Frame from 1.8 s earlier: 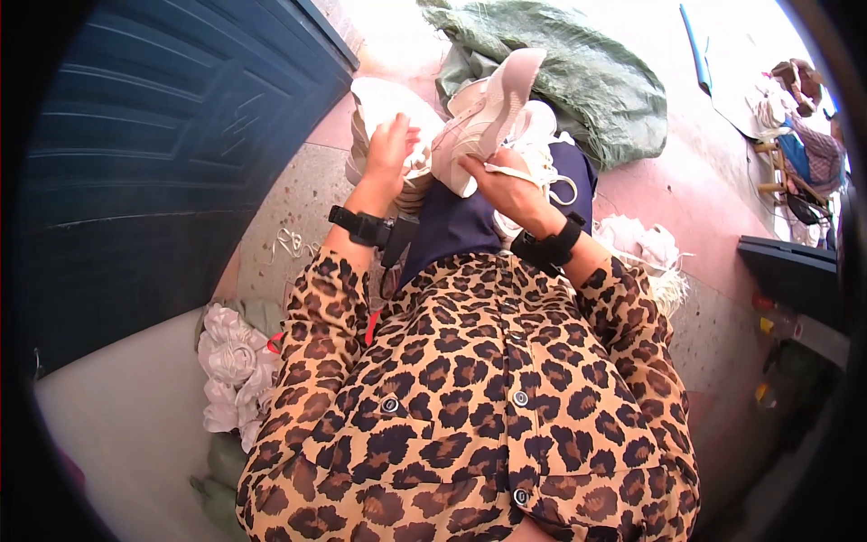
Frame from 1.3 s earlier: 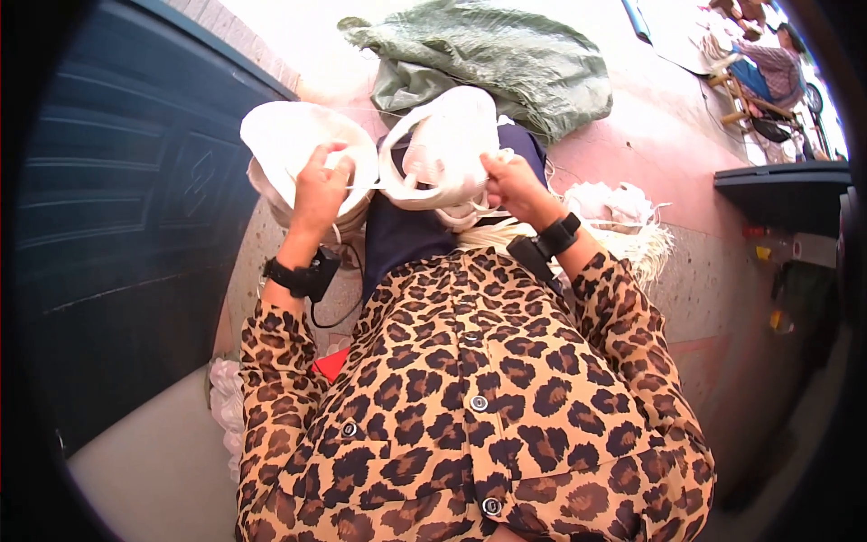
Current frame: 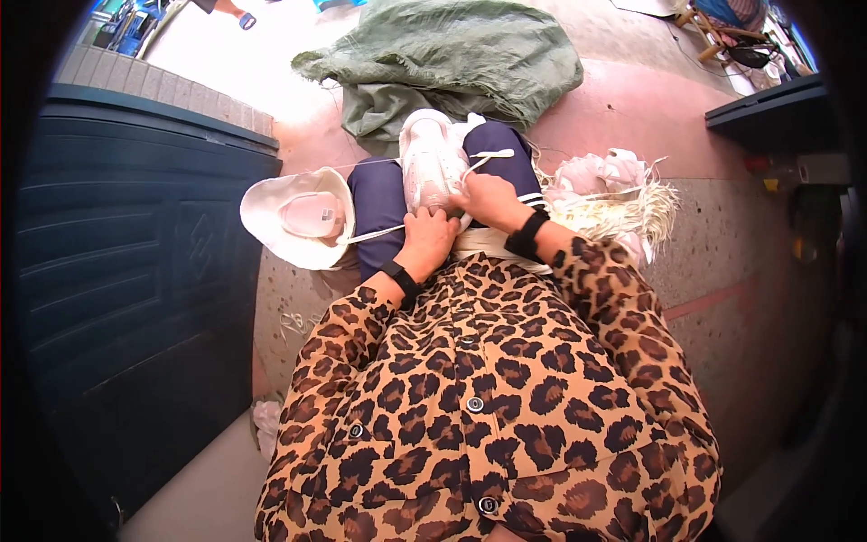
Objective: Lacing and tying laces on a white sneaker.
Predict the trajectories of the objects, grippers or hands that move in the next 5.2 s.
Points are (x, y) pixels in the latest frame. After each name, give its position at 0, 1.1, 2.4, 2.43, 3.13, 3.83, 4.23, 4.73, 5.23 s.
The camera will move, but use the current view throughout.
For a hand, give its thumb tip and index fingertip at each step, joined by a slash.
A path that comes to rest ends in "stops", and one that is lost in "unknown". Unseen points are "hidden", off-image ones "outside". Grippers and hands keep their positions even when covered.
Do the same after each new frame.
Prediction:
white sneaker upper: (432, 165) (435, 171) (438, 178) stops
white shoelace: (481, 160) (471, 148) (448, 171) (448, 171) (440, 163) (435, 162) (428, 154) stops
left hand: (449, 236)/(449, 228) (451, 205)/(450, 200) (420, 138)/(412, 138) (420, 133)/(413, 133) (433, 161)/(419, 162) (428, 161)/(416, 160) (427, 162)/(418, 156) (423, 156)/(418, 153) (381, 151)/(379, 152)
right hand: (460, 191)/(471, 186) (484, 149)/(473, 163) (463, 169)/(454, 160) (458, 171)/(449, 163) (452, 157)/(456, 161) (438, 154)/(441, 157) (435, 150)/(433, 145) (441, 147)/(436, 138) (454, 159)/(454, 147)

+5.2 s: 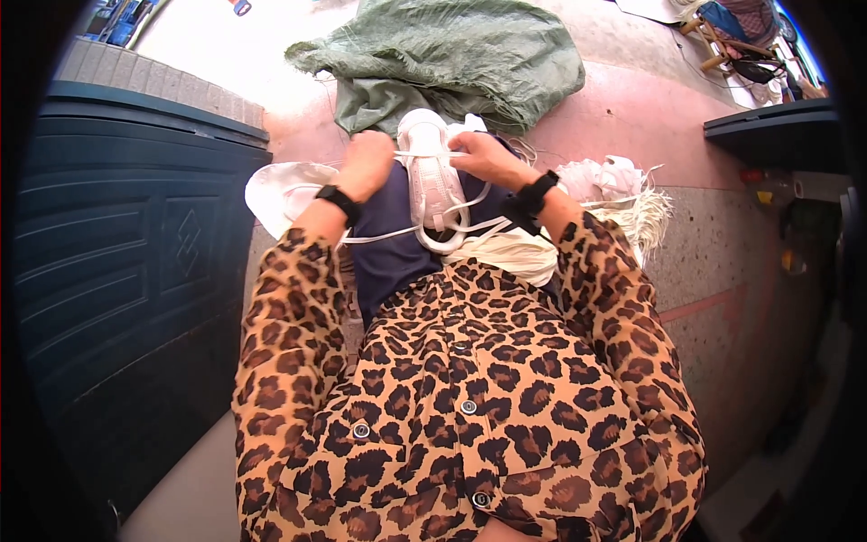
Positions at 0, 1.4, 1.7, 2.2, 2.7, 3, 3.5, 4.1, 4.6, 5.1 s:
left hand: (380, 149)/(377, 150) (327, 162)/(328, 149) (408, 164)/(405, 162) (408, 162)/(403, 161) (426, 174)/(410, 172) (416, 180)/(406, 174) (414, 177)/(408, 171) (415, 177)/(411, 171) (417, 175)/(414, 171) (440, 178)/(441, 168)
right hand: (453, 162)/(453, 149) (583, 116)/(571, 123) (457, 162)/(456, 163) (452, 162)/(452, 162) (445, 174)/(455, 168) (460, 168)/(454, 165) (454, 169)/(450, 165) (426, 182)/(417, 176) (427, 170)/(430, 166) (450, 180)/(458, 178)

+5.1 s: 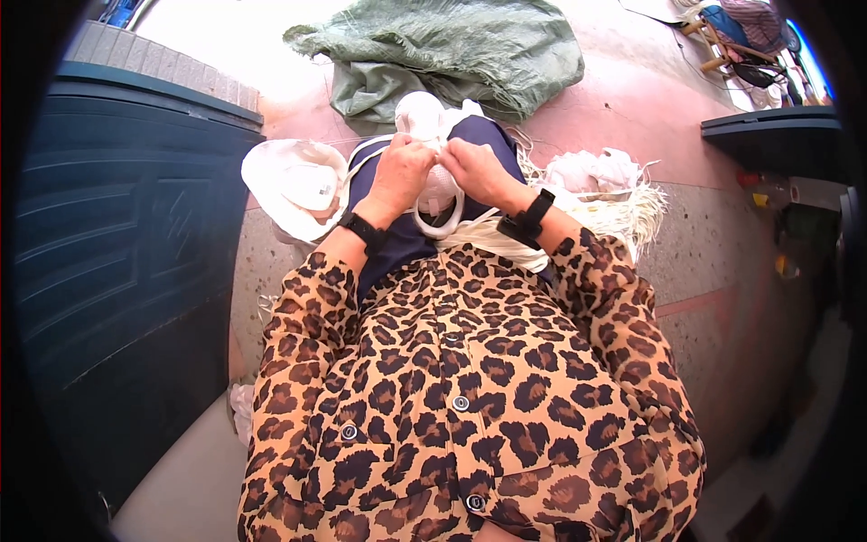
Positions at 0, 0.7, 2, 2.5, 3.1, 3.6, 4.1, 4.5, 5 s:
white shoelace: (428, 142) (422, 141) (439, 114) (444, 108) (418, 137) (423, 143) stops
left hand: (433, 160)/(435, 150) (435, 147)/(428, 150) (417, 111)/(419, 108) (440, 123)/(438, 115) (147, 192)/(144, 201) (399, 144)/(399, 151) (397, 153)/(392, 156) (400, 155)/(398, 155) (412, 159)/(404, 157)
right hand: (444, 163)/(452, 161) (438, 143)/(429, 140) unknown

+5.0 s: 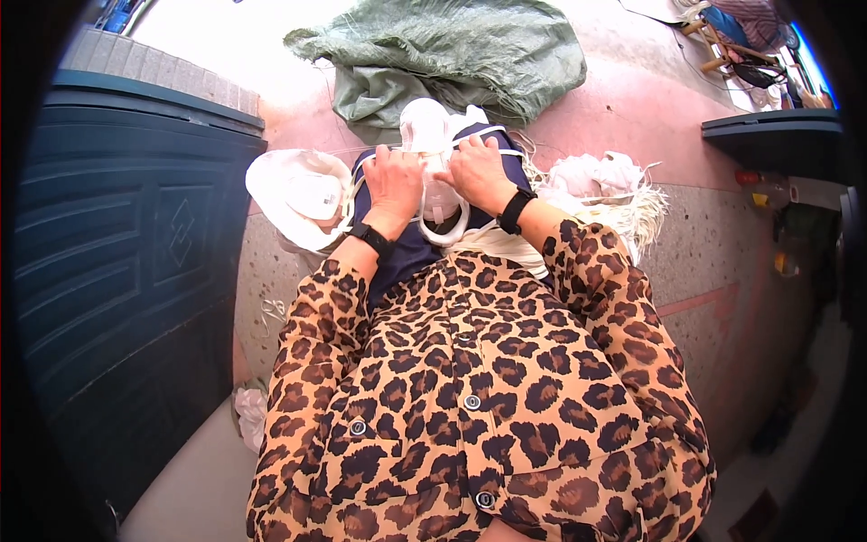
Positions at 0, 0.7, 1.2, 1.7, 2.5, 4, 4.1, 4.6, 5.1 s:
white shoelace: (431, 153) (445, 148) (437, 133) (432, 141) (424, 152) (441, 144) (435, 153) (432, 157) (430, 158)
left hand: (419, 168)/(410, 166) (431, 147)/(424, 142) (442, 128)/(437, 116) (418, 138)/(419, 129) (413, 157)/(405, 160) (362, 102)/(370, 114) (243, 106)/(243, 118) (363, 141)/(369, 153) (403, 172)/(400, 174)

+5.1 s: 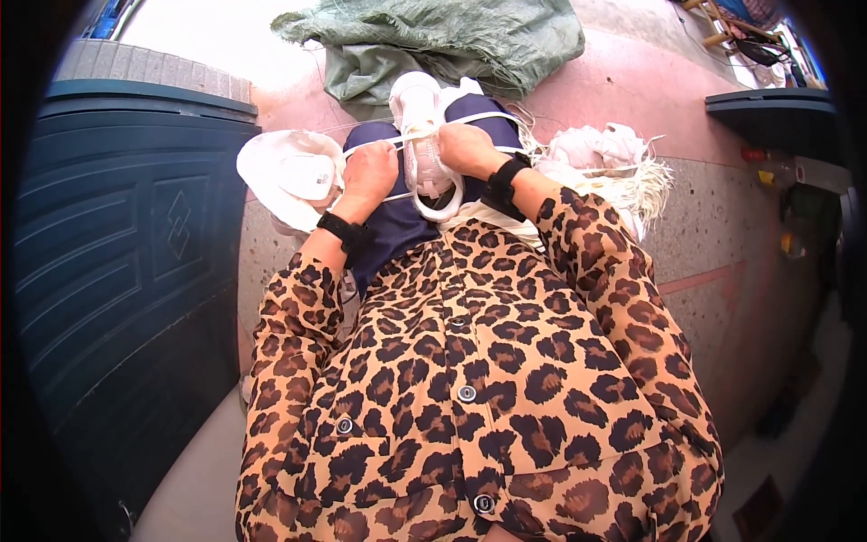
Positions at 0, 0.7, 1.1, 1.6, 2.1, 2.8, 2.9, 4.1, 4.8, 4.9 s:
left hand: (394, 148)/(392, 151) (401, 144)/(399, 148) (414, 156)/(400, 157) (410, 149)/(411, 144) (400, 113)/(400, 110) (410, 145)/(407, 143) (410, 145)/(408, 143) (419, 145)/(415, 133) (421, 142)/(414, 122) (421, 144)/(418, 123)
right hand: (447, 145)/(449, 146) (450, 141)/(454, 139) (457, 147)/(461, 145) (450, 148)/(450, 147) (430, 206)/(432, 199) (444, 177)/(444, 176) (445, 177)/(447, 178) (450, 179)/(453, 179) (442, 142)/(448, 141) (452, 131)/(456, 132)

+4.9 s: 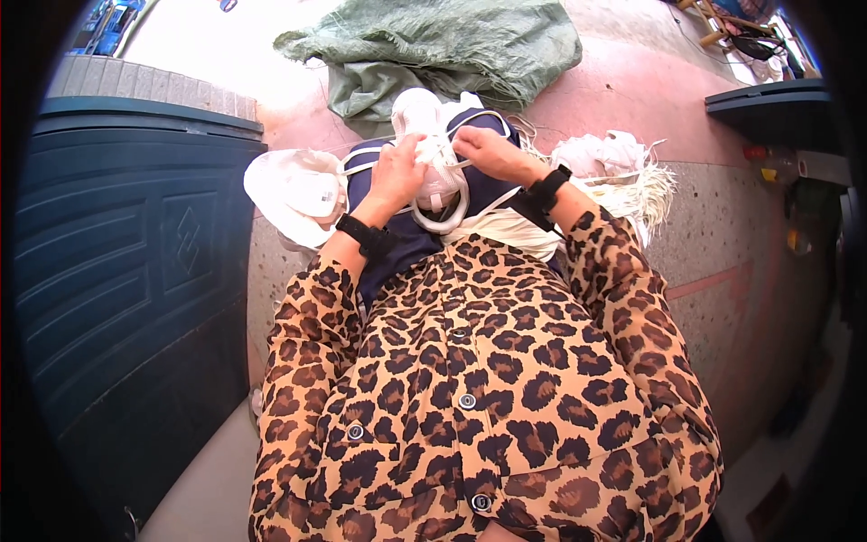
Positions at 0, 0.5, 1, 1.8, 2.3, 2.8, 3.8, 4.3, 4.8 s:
left hand: (422, 160)/(419, 139) (425, 186)/(429, 179) (428, 184)/(428, 176) (410, 155)/(411, 136) (313, 195)/(307, 195) (286, 151)/(289, 144) (309, 167)/(311, 158) (310, 172)/(310, 163) (296, 187)/(296, 174)
right hand: (452, 146)/(456, 146) (443, 159)/(440, 157) (434, 162)/(436, 161) (424, 158)/(421, 153) (527, 149)/(517, 156) (509, 106)/(502, 102) (459, 146)/(468, 145) (465, 142)/(457, 145) (475, 104)/(473, 96)

